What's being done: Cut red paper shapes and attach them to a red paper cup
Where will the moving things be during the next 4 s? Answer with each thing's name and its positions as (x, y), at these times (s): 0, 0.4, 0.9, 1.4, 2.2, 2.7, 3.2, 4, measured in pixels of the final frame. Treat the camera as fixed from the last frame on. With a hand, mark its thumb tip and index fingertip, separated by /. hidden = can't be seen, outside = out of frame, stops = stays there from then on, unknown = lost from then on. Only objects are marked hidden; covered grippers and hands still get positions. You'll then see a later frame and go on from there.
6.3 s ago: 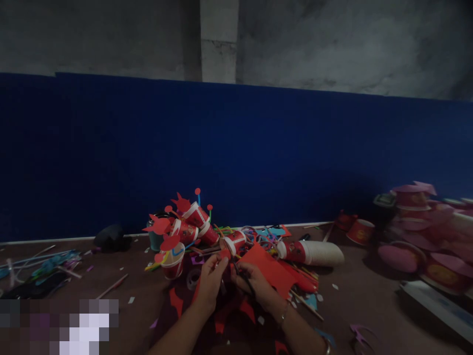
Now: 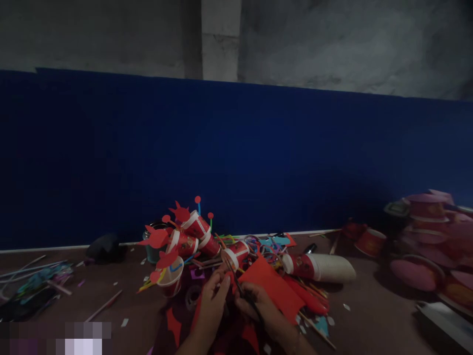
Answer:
black-handled scissors: (238, 287) (237, 286) (237, 287) (237, 286) (244, 279) (247, 280) (245, 279) (239, 288)
small round red paper cutout: (229, 276) (228, 276) (228, 277) (228, 277) (237, 282) (238, 285) (234, 281) (227, 276)
left hand: (230, 276)/(233, 270) (229, 276)/(232, 274) (228, 275)/(231, 283) (227, 275)/(230, 282) (235, 283)/(235, 294) (237, 284)/(234, 292) unknown
right hand: (233, 301)/(239, 303) (234, 300)/(239, 304) (233, 301)/(239, 304) (233, 301)/(239, 304) (236, 287)/(240, 290) (238, 285)/(242, 287) (237, 288)/(242, 291) (230, 301)/(236, 301)

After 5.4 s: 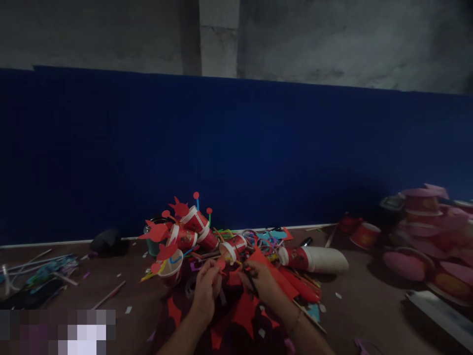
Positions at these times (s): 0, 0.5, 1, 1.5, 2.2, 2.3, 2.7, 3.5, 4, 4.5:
black-handled scissors: (245, 268) (238, 265) (231, 272) (251, 269) (231, 286) (231, 286) (232, 280) stops
small round red paper cutout: (221, 264) (215, 280) hidden hidden hidden hidden hidden hidden hidden hidden
small red paper piece: hidden hidden hidden (236, 278) (221, 267) stops
left hand: (221, 265)/(215, 275) (218, 270)/(212, 271) (218, 276)/(219, 269) (236, 277)/(229, 283) (220, 265)/(215, 277) (220, 265)/(215, 277) (223, 269)/(219, 282) stops
right hand: (237, 275)/(240, 275) (244, 279)/(236, 265) (241, 287)/(232, 269) (236, 268)/(242, 259) (224, 296)/(228, 300) (224, 293)/(230, 300) (226, 291)/(230, 297) (226, 288)/(229, 293) stops

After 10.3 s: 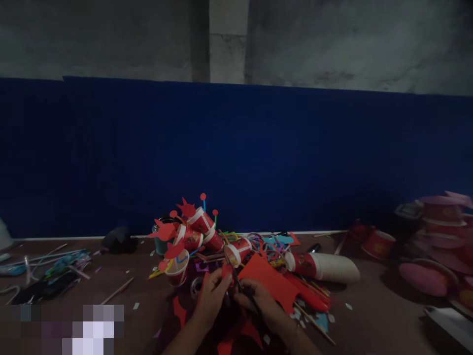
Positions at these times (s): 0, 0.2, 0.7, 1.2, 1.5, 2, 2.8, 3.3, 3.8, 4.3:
left hand: (233, 273)/(233, 283) (233, 274)/(233, 282) (230, 273)/(228, 284) (228, 274)/(226, 277) (228, 273)/(226, 277) (228, 273)/(229, 274) (228, 272)/(226, 282) stops

